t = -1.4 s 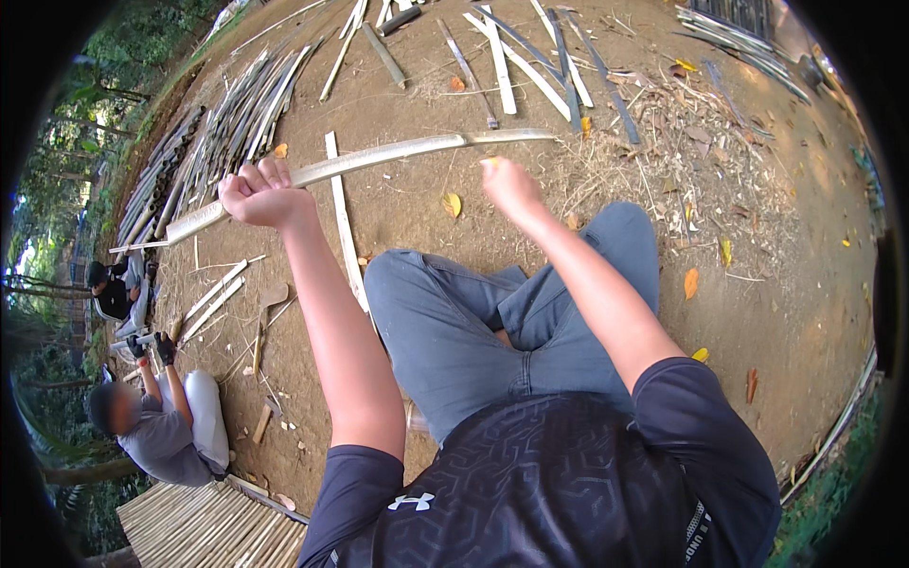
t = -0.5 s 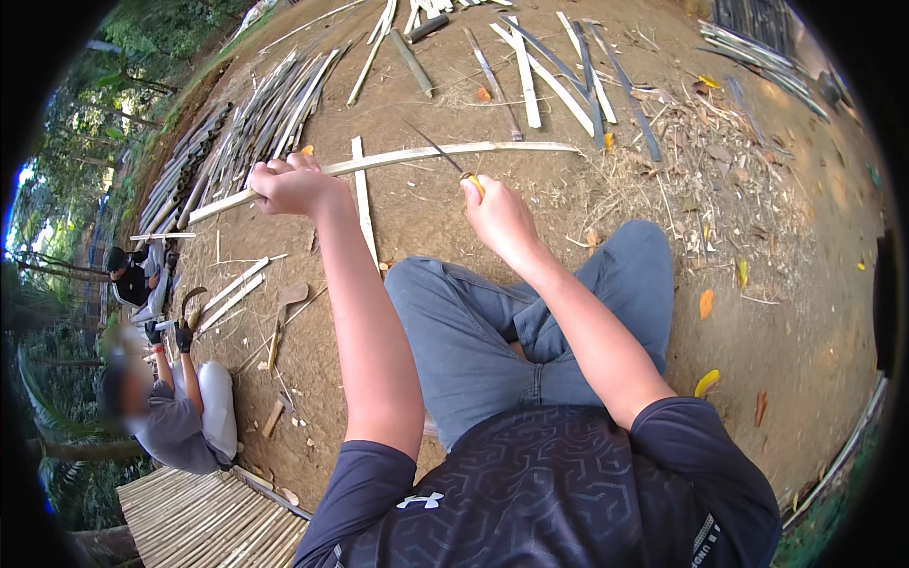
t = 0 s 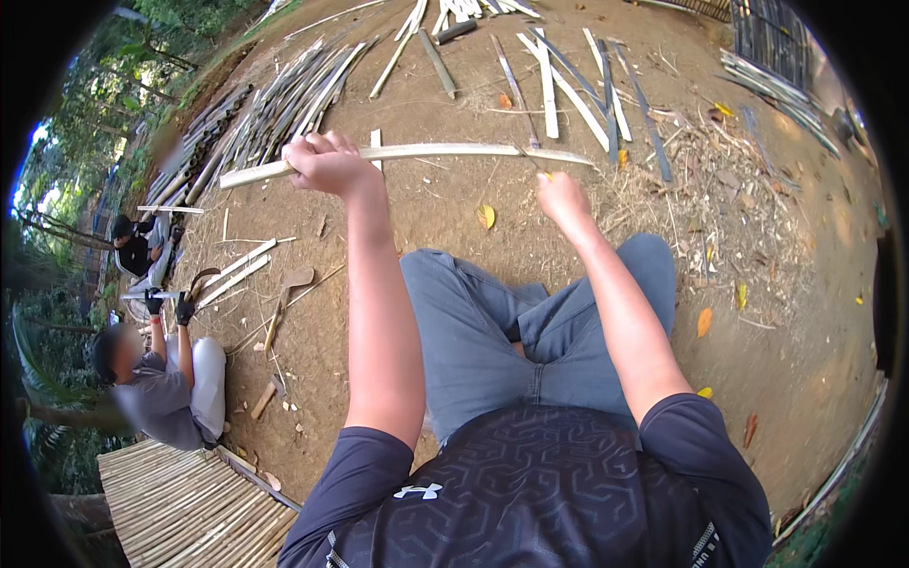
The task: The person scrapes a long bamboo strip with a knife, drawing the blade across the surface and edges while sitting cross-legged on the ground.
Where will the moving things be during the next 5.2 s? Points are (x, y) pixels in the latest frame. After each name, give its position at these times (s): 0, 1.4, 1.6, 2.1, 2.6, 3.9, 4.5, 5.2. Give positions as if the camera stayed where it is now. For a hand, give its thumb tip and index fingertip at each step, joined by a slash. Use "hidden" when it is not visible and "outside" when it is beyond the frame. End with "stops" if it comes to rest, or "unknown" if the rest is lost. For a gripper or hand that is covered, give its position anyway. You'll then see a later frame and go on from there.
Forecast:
long bamboo strip: (381, 152) (408, 162) (433, 196) (412, 235) (412, 248) (422, 237) (430, 237) (438, 252)
yellow-handled knife: (537, 168) (576, 205) (574, 206) (563, 233) (525, 239) (508, 229) (518, 229) (535, 217)
left hand: (296, 145)/(311, 164) (450, 140)/(449, 151) (443, 169)/(453, 188) (405, 211)/(424, 226) (368, 247)/(383, 255) (381, 233)/(395, 244) (390, 230)/(405, 240) (417, 245)/(425, 255)
right hand: (537, 177)/(545, 190) (575, 221)/(581, 230) (572, 223)/(579, 232) (565, 238)/(559, 242) (537, 249)/(535, 249) (530, 232)/(537, 239) (537, 233)/(543, 239) (558, 220)/(567, 226)

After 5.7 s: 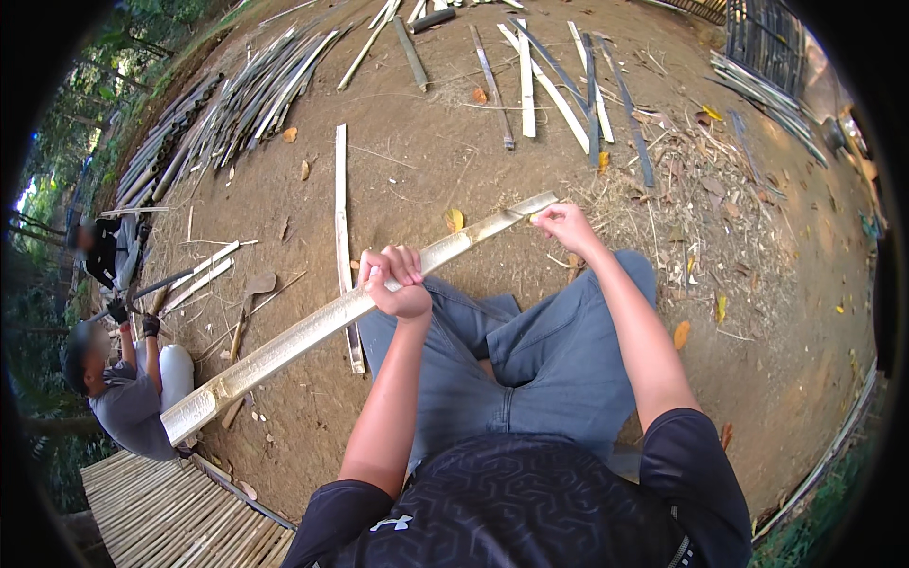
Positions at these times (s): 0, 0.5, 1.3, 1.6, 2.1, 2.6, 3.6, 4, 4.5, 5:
long bamboo strip: (409, 267) (408, 254) (394, 259) (405, 253) (406, 239) (374, 145) (396, 231) stops
yellow-handled knife: (523, 216) (538, 207) (519, 217) (551, 205) (553, 204) (556, 206) (498, 220) (505, 230) (493, 232) (500, 241)
left hand: (381, 264)/(391, 274) (357, 255)/(372, 266) (345, 255)/(362, 266) (362, 248)/(376, 259) (378, 218)/(392, 234) (353, 105)/(388, 125) (375, 225)/(419, 223) (386, 231)/(428, 224) (393, 230)/(433, 225) (397, 229)/(436, 226)
right hand: (543, 221)/(550, 228) (551, 213)/(559, 222) (542, 217)/(546, 213) (558, 214)/(565, 212) (568, 217)/(572, 223) (570, 220)/(574, 221) (521, 241)/(522, 231) (520, 246)/(523, 236) (517, 255)/(520, 239) (523, 264)/(526, 249)

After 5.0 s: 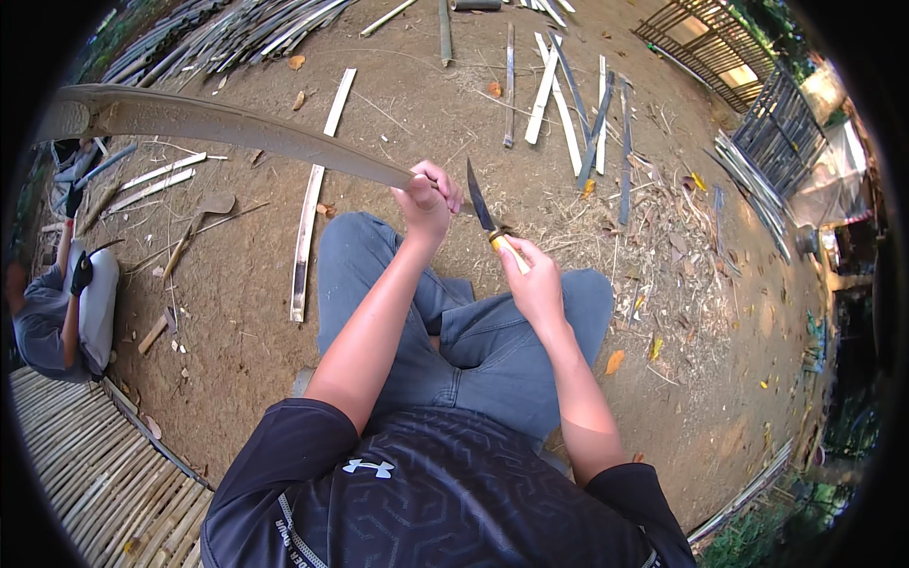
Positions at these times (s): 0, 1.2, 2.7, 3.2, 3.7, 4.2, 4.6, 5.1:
yellow-handled knife: (489, 224) (496, 223) (511, 226) (510, 234) (509, 232) (496, 212) (507, 214) (510, 226)
left hand: (414, 179)/(440, 191) (400, 171)/(429, 182) (395, 162)/(426, 172) (368, 166)/(406, 176) (374, 167)/(410, 176) (380, 154)/(410, 168) (371, 151)/(407, 168) (360, 156)/(402, 170)
right hand: (505, 252)/(509, 239) (503, 246)/(509, 236) (510, 240)/(514, 237) (509, 245)/(514, 244) (511, 244)/(514, 244) (500, 237)/(506, 234) stops

